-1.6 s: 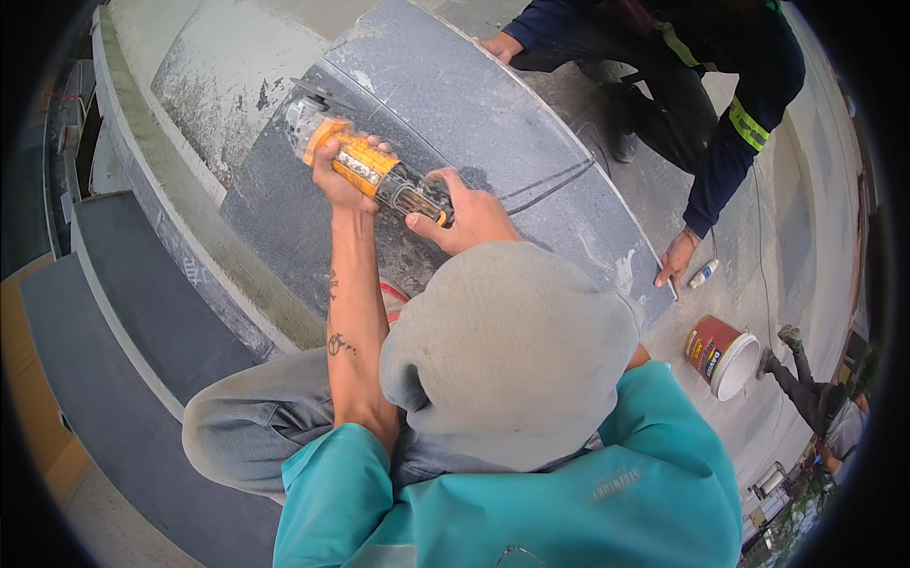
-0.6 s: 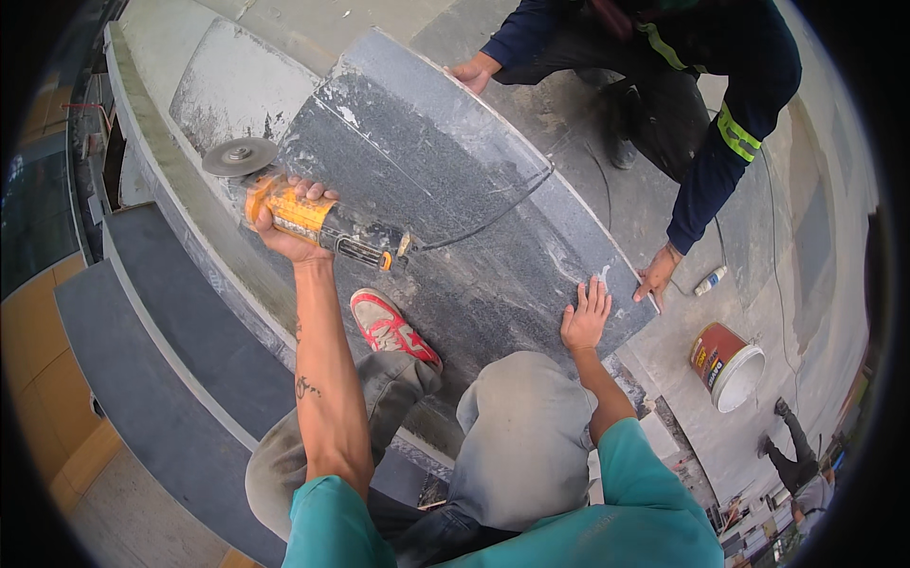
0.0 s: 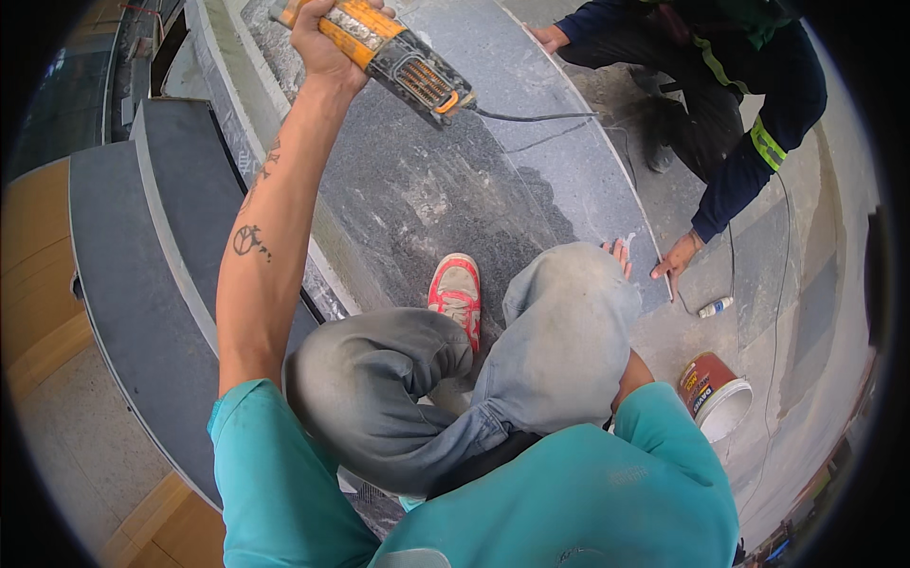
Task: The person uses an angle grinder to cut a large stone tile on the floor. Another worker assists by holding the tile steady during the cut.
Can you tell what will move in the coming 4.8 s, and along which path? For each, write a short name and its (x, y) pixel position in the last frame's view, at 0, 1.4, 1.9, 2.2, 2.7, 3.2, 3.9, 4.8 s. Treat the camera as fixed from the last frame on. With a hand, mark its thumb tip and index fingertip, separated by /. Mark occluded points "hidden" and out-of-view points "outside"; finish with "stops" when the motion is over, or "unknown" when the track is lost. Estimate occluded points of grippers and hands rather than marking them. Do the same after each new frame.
orange angle grinder: (367, 38) (458, 176) (470, 160) (474, 167) (480, 164) (481, 165) (483, 165) (479, 156)
left hand: outside (454, 158)/(472, 151) (468, 144)/(482, 136) (471, 152)/(485, 151) (476, 150)/(490, 149) (478, 150)/(492, 150) (480, 151)/(492, 150) (473, 138)/(487, 137)
right hand: (587, 264)/(605, 244) (466, 251)/(494, 191) (479, 213)/(499, 186) (480, 218)/(498, 193) (486, 213)/(503, 189) (488, 214)/(505, 191) (491, 214)/(507, 195) (489, 205)/(505, 187)

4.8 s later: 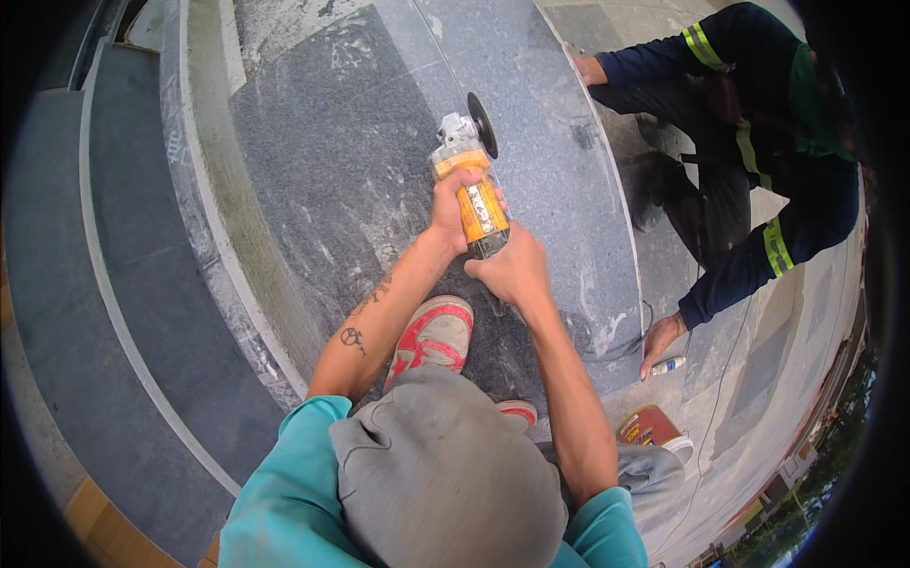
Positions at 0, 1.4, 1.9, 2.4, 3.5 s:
orange angle grinder: (475, 197) (477, 201) (482, 218) (480, 209) (483, 216)
left hand: (475, 173)/(488, 173) (478, 177)/(493, 177) (482, 195)/(497, 196) (481, 187)/(496, 191) (485, 196)/(498, 199)
right hand: (477, 264)/(498, 242) (482, 270)/(502, 244) (481, 286)/(506, 257) (482, 279)/(503, 251) (488, 288)/(509, 258)

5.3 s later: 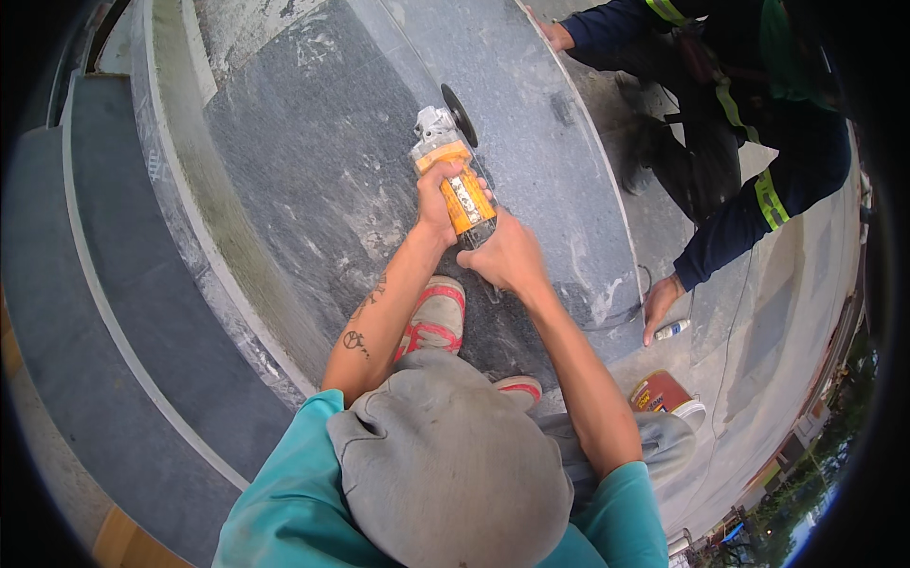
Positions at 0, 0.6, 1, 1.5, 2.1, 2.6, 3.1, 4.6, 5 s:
orange angle grinder: (456, 187) (468, 208) (472, 216) (460, 195) (470, 213) (475, 221) (464, 200) (472, 224) (433, 197)
left hand: (457, 166)/(472, 164) (468, 188)/(483, 185) (472, 198)/(487, 194) (459, 175)/(475, 171) (470, 194)/(484, 189) (474, 203)/(490, 199) (464, 181)/(479, 173) (473, 206)/(488, 200) (427, 177)/(450, 173)
right hand: (465, 257)/(490, 228) (467, 281)/(496, 244) (469, 287)/(502, 247) (462, 268)/(489, 235) (467, 285)/(500, 245) (471, 291)/(500, 252) (462, 272)/(488, 233) (466, 295)/(498, 251) (434, 278)/(482, 232)

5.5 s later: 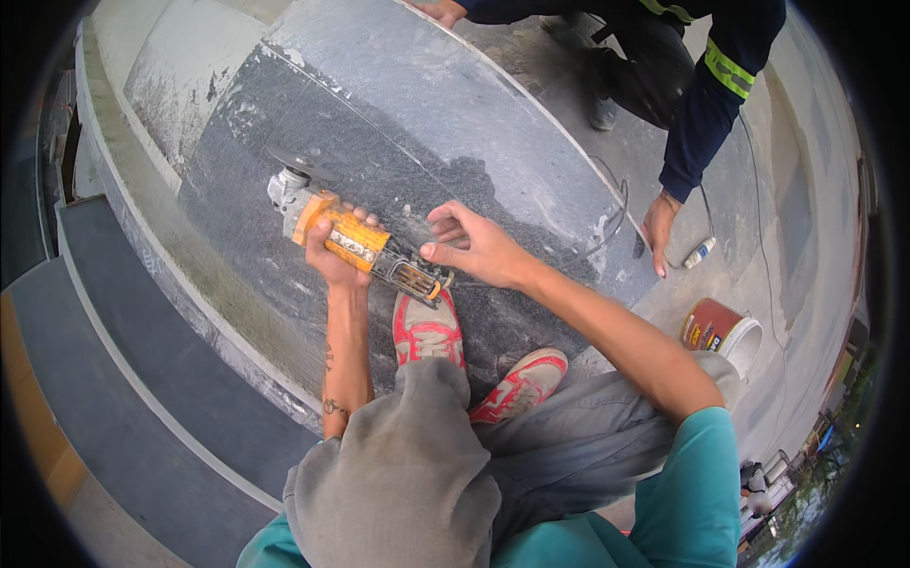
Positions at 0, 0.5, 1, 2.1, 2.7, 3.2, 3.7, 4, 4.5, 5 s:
orange angle grinder: (347, 237) (377, 230) (351, 233) (389, 217) (420, 212) (426, 210) (432, 213) (420, 203) (432, 210) (423, 204)
left hand: (322, 223)/(348, 206) (355, 222)/(380, 200) (325, 231)/(351, 208) (376, 205)/(398, 192) (414, 195)/(430, 188) (417, 195)/(434, 186) (424, 197)/(436, 185) (411, 185)/(427, 174) (421, 196)/(439, 187) (414, 187)/(428, 174)
right hand: (427, 251)/(439, 214) (407, 290)/(427, 241) (397, 286)/(411, 240) (425, 276)/(437, 238) (446, 272)/(462, 233) (451, 268)/(464, 237) (458, 271)/(469, 239) (449, 262)/(464, 231) (460, 271)/(471, 240) unknown

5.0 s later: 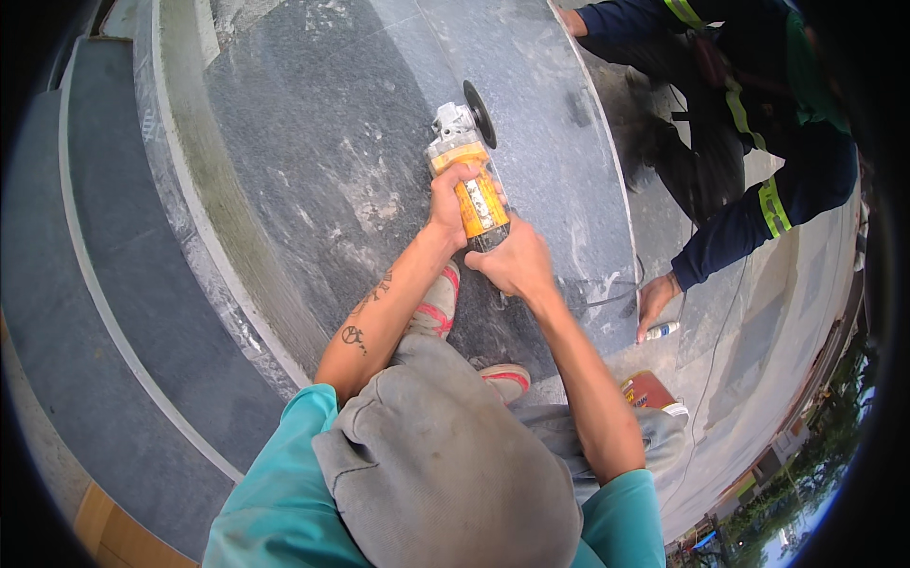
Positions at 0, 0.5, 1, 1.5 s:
orange angle grinder: (472, 189) (479, 203) (476, 195) (479, 207)
left hand: (473, 169)/(487, 162) (481, 186)/(495, 183) (476, 178)/(491, 171) (482, 189)/(495, 179)

